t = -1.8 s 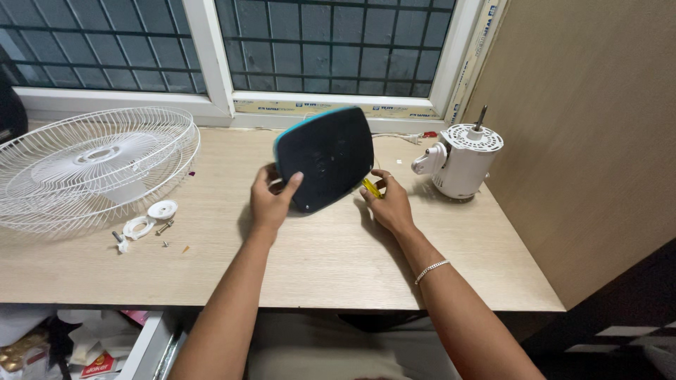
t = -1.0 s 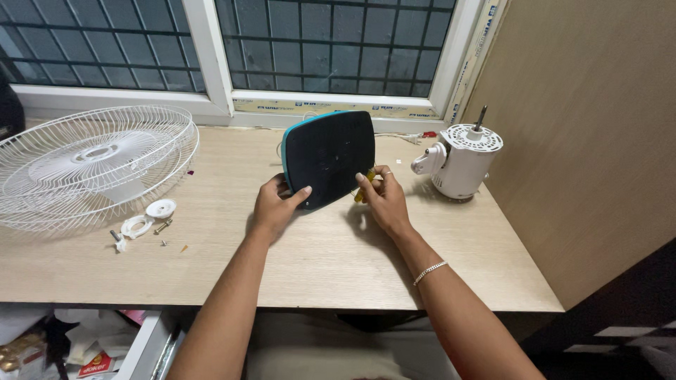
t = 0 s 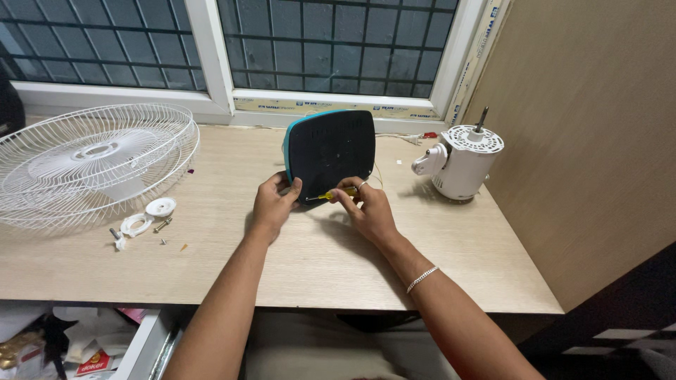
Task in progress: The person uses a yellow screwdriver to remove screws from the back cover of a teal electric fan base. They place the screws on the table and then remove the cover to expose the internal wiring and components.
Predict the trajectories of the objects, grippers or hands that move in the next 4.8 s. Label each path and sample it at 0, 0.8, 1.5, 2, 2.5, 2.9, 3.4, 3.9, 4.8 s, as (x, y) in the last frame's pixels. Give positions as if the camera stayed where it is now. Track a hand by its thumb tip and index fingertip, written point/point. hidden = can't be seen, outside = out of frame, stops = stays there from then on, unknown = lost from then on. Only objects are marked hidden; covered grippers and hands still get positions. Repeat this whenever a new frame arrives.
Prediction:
yellow screwdriver: (335, 194) (324, 201) (344, 187) (350, 186) (349, 185) (352, 183) (338, 192) (337, 194) (331, 193)
right hand: (333, 194)/(334, 189) (325, 205)/(326, 200) (343, 187)/(353, 171) (353, 180)/(363, 176) (350, 185)/(354, 175) (357, 180)/(364, 174) (339, 188)/(346, 182) (337, 193)/(347, 189) (329, 199)/(331, 174)

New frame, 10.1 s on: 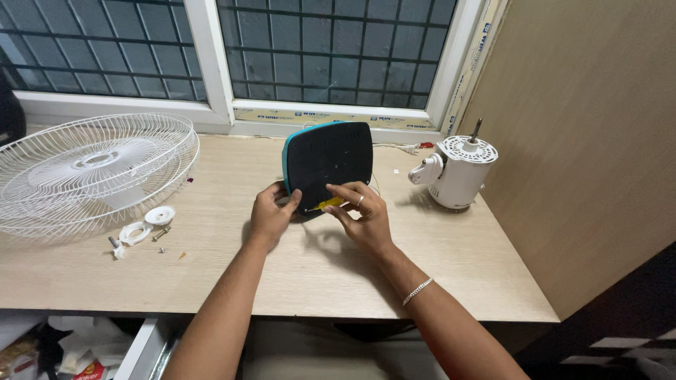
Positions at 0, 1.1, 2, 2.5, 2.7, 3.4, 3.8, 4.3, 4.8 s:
yellow screwdriver: (328, 203) (329, 199) (329, 200) (330, 200) (340, 204) (344, 207) (341, 203) stops
left hand: (302, 190)/(299, 188) (302, 189)/(299, 187) (302, 189)/(298, 188) (302, 191)/(298, 187) (306, 199)/(284, 162) (315, 218)/(317, 201) (316, 216)/(316, 210) stops
right hand: (326, 209)/(325, 188) (333, 204)/(331, 189) (332, 205)/(327, 190) (338, 203)/(332, 185) (342, 194)/(344, 182) (340, 194)/(346, 189) (342, 191)/(348, 186) (341, 192)/(349, 191) (339, 195)/(347, 196)

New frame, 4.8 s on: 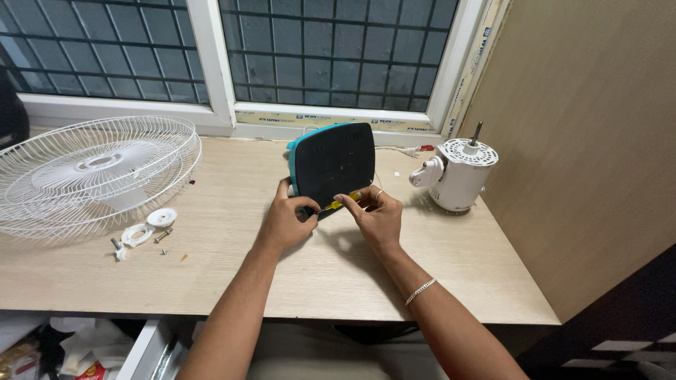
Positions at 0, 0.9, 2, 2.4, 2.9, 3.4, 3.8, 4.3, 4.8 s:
right hand: (340, 198)/(348, 199) (333, 209)/(332, 193) (340, 204)/(337, 194) (331, 208)/(334, 200) (336, 208)/(332, 196) (334, 207)/(334, 195) (336, 207)/(332, 197) (336, 206)/(334, 188) (337, 206)/(336, 188)

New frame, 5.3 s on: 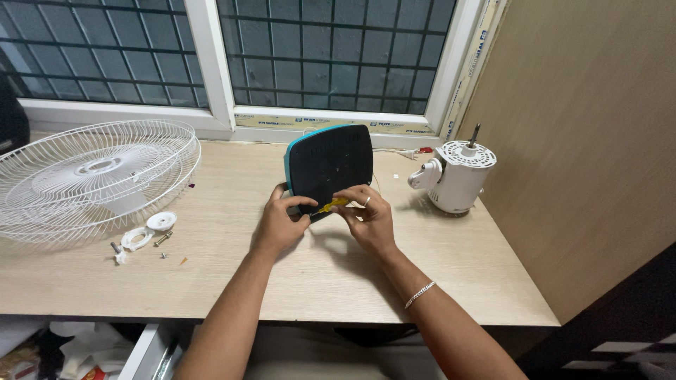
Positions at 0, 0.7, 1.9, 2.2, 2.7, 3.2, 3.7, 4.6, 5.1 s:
yellow screwdriver: (334, 204) (357, 211) (359, 217) stops
left hand: (307, 219)/(316, 204) (307, 221)/(313, 211) (313, 219)/(310, 216) (313, 219)/(313, 210) (318, 221)/(315, 207) (317, 219)/(315, 215) (312, 220)/(314, 212) (322, 217)/(315, 214) (321, 209)/(316, 211)
right hand: (335, 209)/(332, 197) (352, 211)/(348, 197) (349, 218)/(347, 214) (350, 219)/(347, 214) (348, 219)/(346, 215) (349, 218)/(346, 214) (349, 219)/(345, 214) (348, 219)/(344, 215) (332, 220)/(330, 209)

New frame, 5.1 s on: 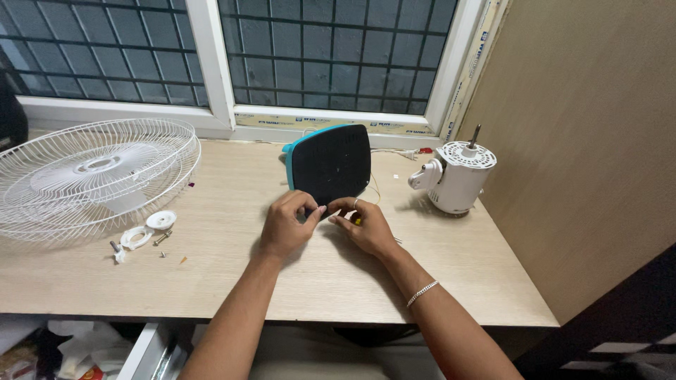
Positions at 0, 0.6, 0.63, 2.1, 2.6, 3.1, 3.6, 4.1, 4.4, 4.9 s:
small silver screw: (323, 209) (327, 217) (327, 217) (322, 214) (318, 218) (232, 241) (147, 254) (153, 254) stops
left hand: (321, 209)/(315, 211) (333, 220)/(325, 225) (333, 220)/(325, 225) (322, 212)/(323, 213) (320, 220)/(321, 219) (233, 242)/(229, 237) (147, 259)/(146, 251) (149, 258)/(150, 251) (147, 259)/(148, 252) (214, 234)/(206, 220)
right hand: (332, 220)/(330, 209) (329, 222)/(327, 218) (329, 222)/(327, 218) (327, 224)/(327, 221) (329, 222)/(327, 219) (299, 257)/(289, 251) (225, 264)/(236, 262) (231, 264)/(231, 261) (232, 264)/(230, 260) (242, 266)/(240, 262)

